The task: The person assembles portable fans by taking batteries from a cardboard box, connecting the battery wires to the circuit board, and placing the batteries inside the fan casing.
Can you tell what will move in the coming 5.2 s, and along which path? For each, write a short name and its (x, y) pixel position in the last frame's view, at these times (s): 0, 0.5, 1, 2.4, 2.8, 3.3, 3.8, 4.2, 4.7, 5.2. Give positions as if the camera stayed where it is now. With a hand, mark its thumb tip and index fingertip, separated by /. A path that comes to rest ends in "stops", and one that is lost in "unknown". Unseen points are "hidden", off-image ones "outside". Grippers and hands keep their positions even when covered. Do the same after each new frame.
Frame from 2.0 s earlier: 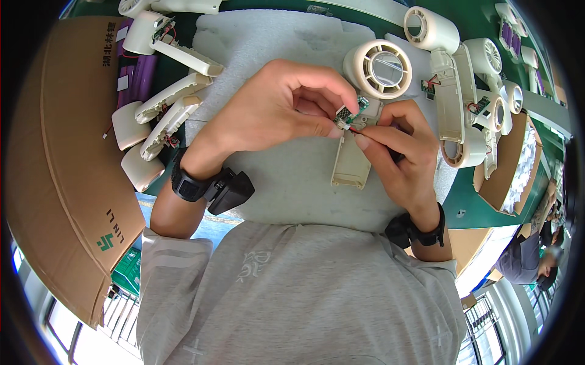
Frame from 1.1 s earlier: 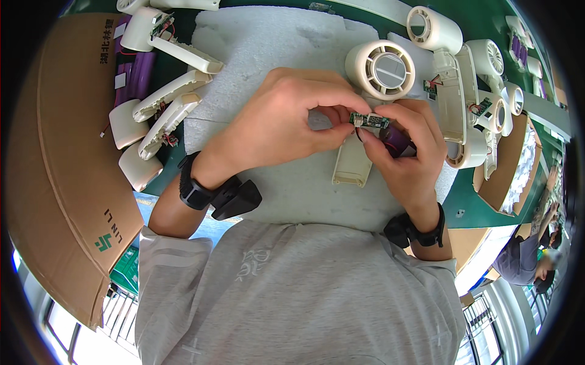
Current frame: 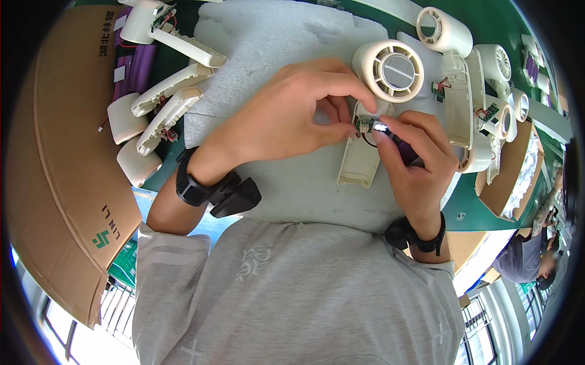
purple battery pack: (407, 151) (410, 150) (409, 148) (399, 143) (398, 145) (395, 145) (399, 150) (397, 149) (376, 193) (369, 175)
left hand: (343, 127)/(369, 112) (345, 122)/(372, 108) (344, 114)/(370, 107) (353, 129)/(382, 118) (344, 128)/(374, 115) (342, 125)/(372, 110) (341, 121)/(370, 106) (347, 124)/(378, 110) (357, 131)/(380, 116) (356, 128)/(382, 116)
right hand: (378, 135)/(386, 118) (380, 134)/(389, 117) (381, 126)/(389, 111) (405, 160)/(407, 155) (402, 163)/(406, 159) (403, 170)/(407, 161) (518, 196)/(519, 186) (401, 163)/(403, 129) (372, 242)/(364, 153) (359, 206)/(375, 151)

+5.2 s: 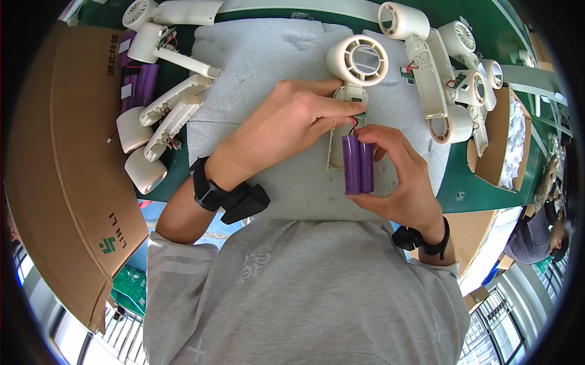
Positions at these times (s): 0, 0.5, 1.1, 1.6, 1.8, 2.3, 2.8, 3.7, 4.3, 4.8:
purple battery pack: (358, 164) (350, 153) (351, 149) (350, 147) (349, 149) (352, 143) (356, 142) (349, 141) hidden hidden
left hand: (338, 121)/(359, 105) (342, 119)/(364, 106) (341, 120)/(363, 106) (345, 131)/(362, 107) (347, 139)/(363, 108) (336, 143)/(359, 105) (340, 139)/(361, 102) (340, 135)/(361, 97) (327, 76)/(330, 43) (340, 76)/(344, 60)
right hand: (353, 195)/(358, 137) (344, 176)/(351, 132) (348, 178)/(352, 141) (347, 172)/(362, 157) (346, 173)/(367, 164) (348, 167)/(365, 146) (355, 165)/(363, 130) (349, 164)/(344, 120) unknown

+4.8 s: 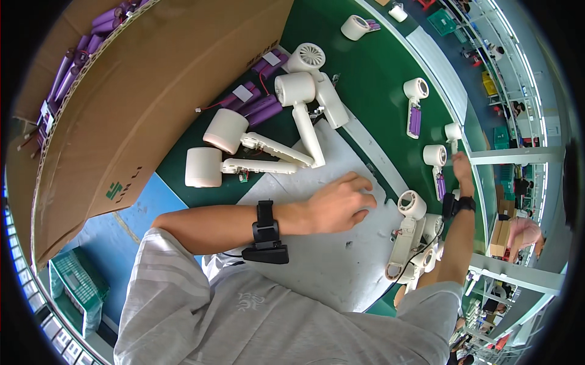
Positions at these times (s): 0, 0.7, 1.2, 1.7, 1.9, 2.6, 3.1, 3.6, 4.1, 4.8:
white handheld fan casing: (453, 141) (366, 214) (348, 219) (361, 226) stops
purple battery pack: (262, 110) (262, 96) (263, 87) (367, 274) (363, 268) (355, 255) (353, 256) (354, 256) (357, 258) (361, 262)
small green circuit board: hidden (350, 224) (336, 221) (336, 221) (336, 221) (342, 233) (345, 233) (347, 232) (350, 232) (351, 228)
left hand: (361, 213)/(370, 206) (259, 110)/(260, 96) (259, 106)/(254, 83) (348, 256)/(379, 235) (329, 236)/(347, 217) (338, 245)/(351, 229) (335, 236)/(351, 237) (340, 238)/(355, 239) (349, 249)/(357, 239) (345, 236)/(357, 232)
right hand: (450, 153)/(455, 155) (350, 251)/(360, 247) (330, 249)/(337, 244) (382, 257)/(361, 246) (370, 252)/(362, 242) (342, 240)/(350, 233) (343, 243)/(348, 240) (345, 243)/(349, 241) (357, 246)/(360, 237) (353, 243)/(356, 234)

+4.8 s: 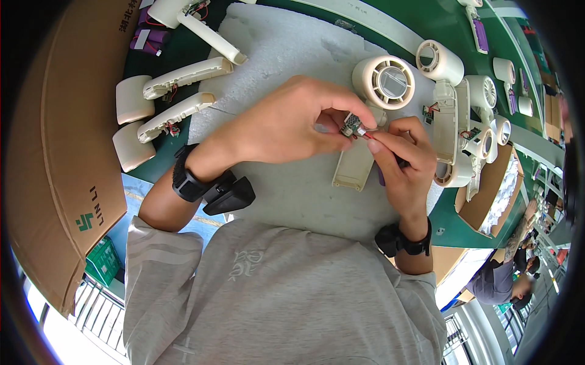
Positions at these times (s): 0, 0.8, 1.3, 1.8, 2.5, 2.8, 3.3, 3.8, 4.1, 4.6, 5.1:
purple battery pack: (391, 170) (398, 161) (395, 162) (394, 156) (396, 152) (396, 154) (398, 158) (397, 158) (397, 155) (389, 165) (384, 166)
small green circuit board: (353, 124) (357, 121) (362, 120) (371, 125) (377, 125) (377, 128) (366, 130) (368, 126) (370, 127) (369, 129) (367, 131)
left hand: (349, 139)/(366, 127) (344, 135)/(364, 115) (345, 130)/(370, 112) (350, 132)/(379, 113) (351, 129)/(370, 118) (350, 129)/(368, 121) (340, 131)/(374, 116) (344, 124)/(375, 114) (349, 122)/(378, 120) (347, 131)/(379, 125) (348, 137)/(372, 130)
right hand: (369, 145)/(369, 131) (366, 143)/(366, 128) (365, 142)/(365, 127) (365, 137)/(386, 115) (364, 134)/(382, 110) (366, 135)/(381, 114) (367, 142)/(377, 129) (372, 136)/(381, 123) (372, 133)/(384, 122) (392, 158)/(404, 145) (385, 181)/(391, 174)

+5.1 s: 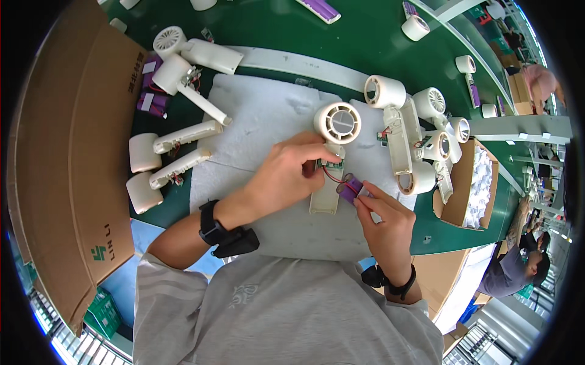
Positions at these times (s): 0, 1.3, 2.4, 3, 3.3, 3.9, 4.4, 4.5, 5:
purple battery pack: (354, 191) (348, 188) (351, 214) (338, 219) (325, 214) (332, 202) (333, 196) stops
left hand: (318, 172)/(335, 162) (310, 169)/(329, 157) (321, 171)/(337, 157) (325, 175)/(336, 161) (321, 172)/(341, 160) (317, 173)/(343, 161) (317, 171)/(343, 160) (318, 171)/(342, 161) (321, 190)/(341, 161)
right hand: (358, 203)/(362, 196) (358, 201)/(360, 197) (350, 226)/(343, 167) (340, 241)/(331, 192) (329, 232)/(322, 196) (331, 224)/(332, 192) (332, 222)/(335, 191) (331, 221)/(337, 194) (331, 215)/(345, 187)

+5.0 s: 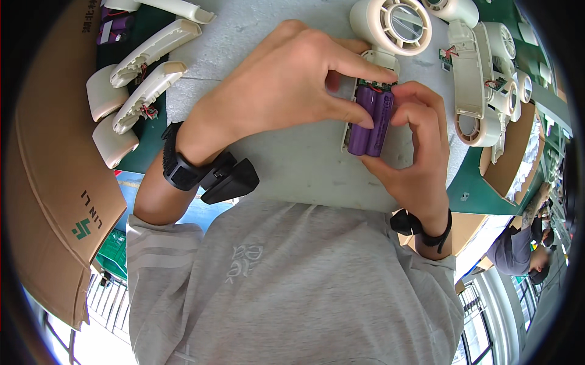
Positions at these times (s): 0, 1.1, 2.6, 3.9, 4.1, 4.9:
white handheld fan casing: hidden hidden hidden (353, 60) (374, 51) (378, 56)
purple battery pack: (113, 31) (113, 31) hidden (409, 90) (411, 86) (400, 107)
left hand: (356, 115)/(389, 77) (357, 110)/(384, 73) (162, 19)/(151, 15) (345, 97)/(381, 59) (348, 91)/(389, 60) (331, 87)/(355, 71)
right hand: (365, 148)/(393, 116) (363, 142)/(382, 95) unknown

